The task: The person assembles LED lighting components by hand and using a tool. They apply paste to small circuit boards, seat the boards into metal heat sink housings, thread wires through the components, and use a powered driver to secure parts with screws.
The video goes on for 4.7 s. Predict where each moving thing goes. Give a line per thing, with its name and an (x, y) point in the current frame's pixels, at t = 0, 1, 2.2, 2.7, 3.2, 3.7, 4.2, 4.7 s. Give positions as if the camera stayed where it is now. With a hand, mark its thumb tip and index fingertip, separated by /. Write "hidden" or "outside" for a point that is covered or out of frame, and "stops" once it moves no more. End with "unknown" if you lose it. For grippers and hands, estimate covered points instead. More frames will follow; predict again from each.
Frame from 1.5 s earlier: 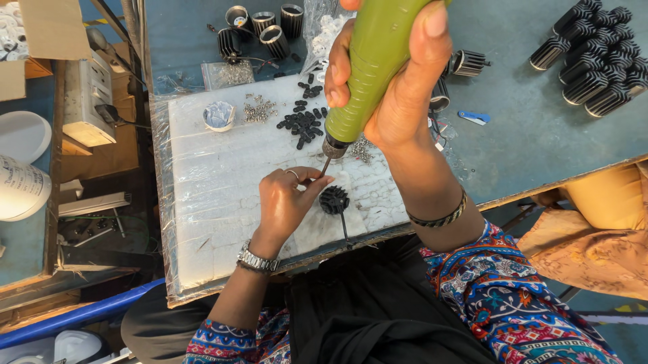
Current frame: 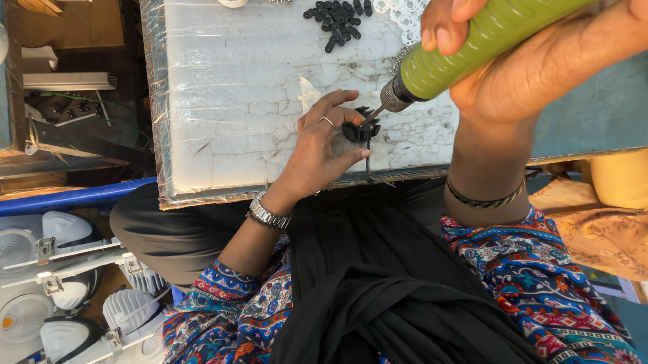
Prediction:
green powered screwdriver: (461, 45) (448, 36) (446, 20) (456, 43) (482, 54) (484, 60) (463, 21) outside
black finned heat sink housing: (359, 125) (352, 126) (355, 129) (354, 126) (355, 131) (356, 133) (358, 134) (345, 122)
left hand: (366, 157)/(360, 125) (361, 143)/(353, 111) (363, 147)/(363, 103) (367, 144)/(364, 101) (366, 148)/(365, 107) (366, 150)/(367, 110) (368, 148)/(365, 110) (362, 134)/(344, 102)
right hand: outside/(478, 27) (618, 44)/(420, 60) outside/(440, 33) outside/(479, 42) outside/(474, 80) outside/(480, 91) outside outside

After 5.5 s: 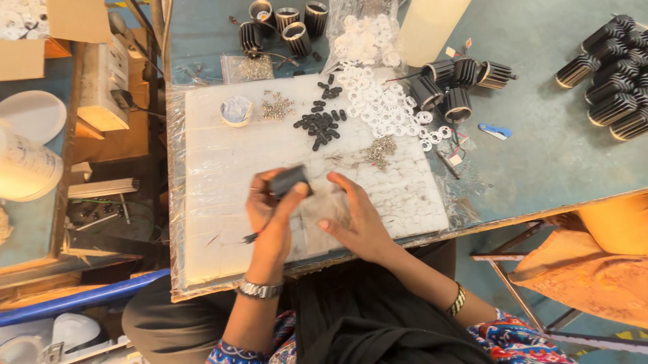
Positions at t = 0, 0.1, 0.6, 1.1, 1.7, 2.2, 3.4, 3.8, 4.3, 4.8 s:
black finned heat sink housing: (289, 182) (258, 177) (173, 138) (214, 24) (234, 28) stops
black finned heat sink housing: (494, 74) (494, 74) (494, 74) (494, 74) (494, 74) (494, 74) (369, 223) (360, 228) (353, 215) (359, 218)
small white LED board with wires: hidden hidden hidden hidden hidden hidden (479, 241) (406, 274) (402, 233) (432, 230)
left hand: (298, 186)/(281, 169) (251, 186)/(245, 167) (153, 143)/(133, 131) (230, 44)/(199, 19) (217, 46)/(219, 9) (282, 197)/(276, 187) (397, 231)/(389, 172) (378, 222)/(383, 192) (372, 209)/(373, 186) (385, 224)/(389, 187)
right hand: (323, 223)/(335, 174) (320, 225)/(329, 182) (324, 227)/(332, 201) (315, 218)/(322, 193) (339, 216)/(326, 209) (469, 139)/(463, 146) (398, 230)/(398, 213) (374, 222)/(377, 217) (362, 222)/(376, 212) (385, 221)/(392, 209)

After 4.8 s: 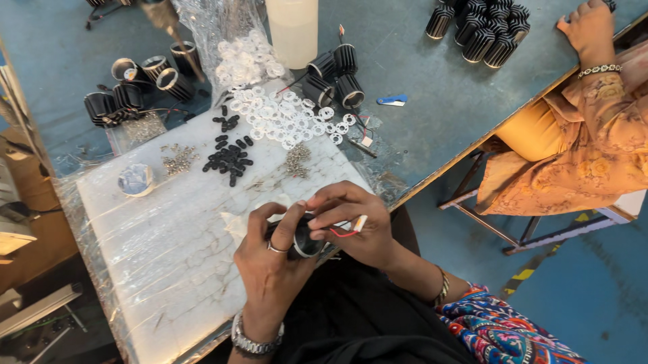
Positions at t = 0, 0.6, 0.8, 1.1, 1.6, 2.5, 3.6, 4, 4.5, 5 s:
black finned heat sink housing: (302, 236) (349, 232) (372, 207) (349, 227) (338, 213) (309, 193) (322, 200) (309, 199) (322, 203) (314, 223)
small white LED board with wires: (358, 223) (420, 177) (396, 173) (367, 211) (338, 201) hidden hidden hidden hidden (324, 192)
left hand: (319, 236)/(300, 202) (325, 256)/(320, 226) (318, 264)/(315, 249) (309, 259)/(308, 250) (297, 247)/(290, 232) (281, 234)/(275, 234) (315, 238)/(308, 234) (314, 244)/(312, 235) (313, 244)/(305, 242) (300, 250)/(299, 248)
right hand: (313, 235)/(314, 221) (362, 272)/(367, 190) (389, 251)/(398, 140) (344, 276)/(385, 160) (335, 264)/(340, 157) (326, 180)/(276, 189) (329, 188)/(282, 205) (314, 212)/(276, 195) (343, 191)/(302, 198) (341, 220)/(318, 186)

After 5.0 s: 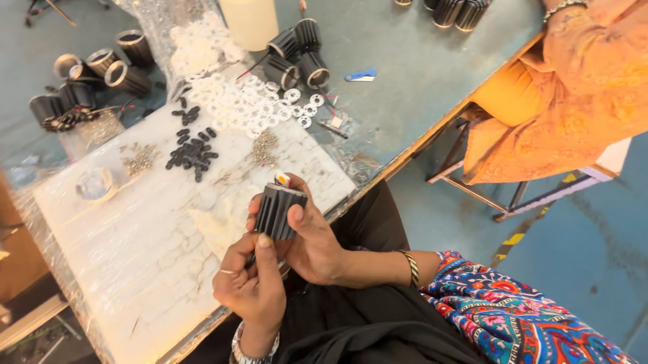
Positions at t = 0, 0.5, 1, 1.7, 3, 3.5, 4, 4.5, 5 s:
black finned heat sink housing: (279, 211) (294, 204) (293, 209) (278, 234) (232, 244) (248, 230) (269, 241) (237, 221) (241, 208)
small white LED board with wires: (282, 179) (298, 174) (304, 167) (277, 189) (235, 207) (280, 181) (255, 169) (265, 188) (261, 244)
left hand: (264, 240)/(264, 238) (271, 247)/(269, 240) (263, 253)/(262, 245) (283, 263)/(243, 229) (253, 258)/(202, 238) (267, 248)/(236, 216) (277, 258)/(264, 214) (262, 235)/(228, 205) (237, 226)/(242, 195)
right hand: (299, 206)/(278, 174) (314, 198)/(290, 155) (307, 208)/(282, 170) (274, 256)/(263, 206) (303, 181)/(294, 173) (278, 204)/(266, 163) (253, 184)/(245, 157) (269, 201)/(251, 170) (267, 246)/(258, 242)

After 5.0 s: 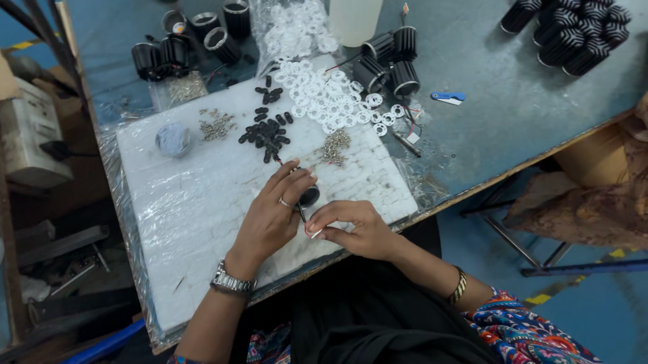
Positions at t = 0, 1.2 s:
left hand: (295, 208)/(311, 180) (316, 239)/(310, 224)

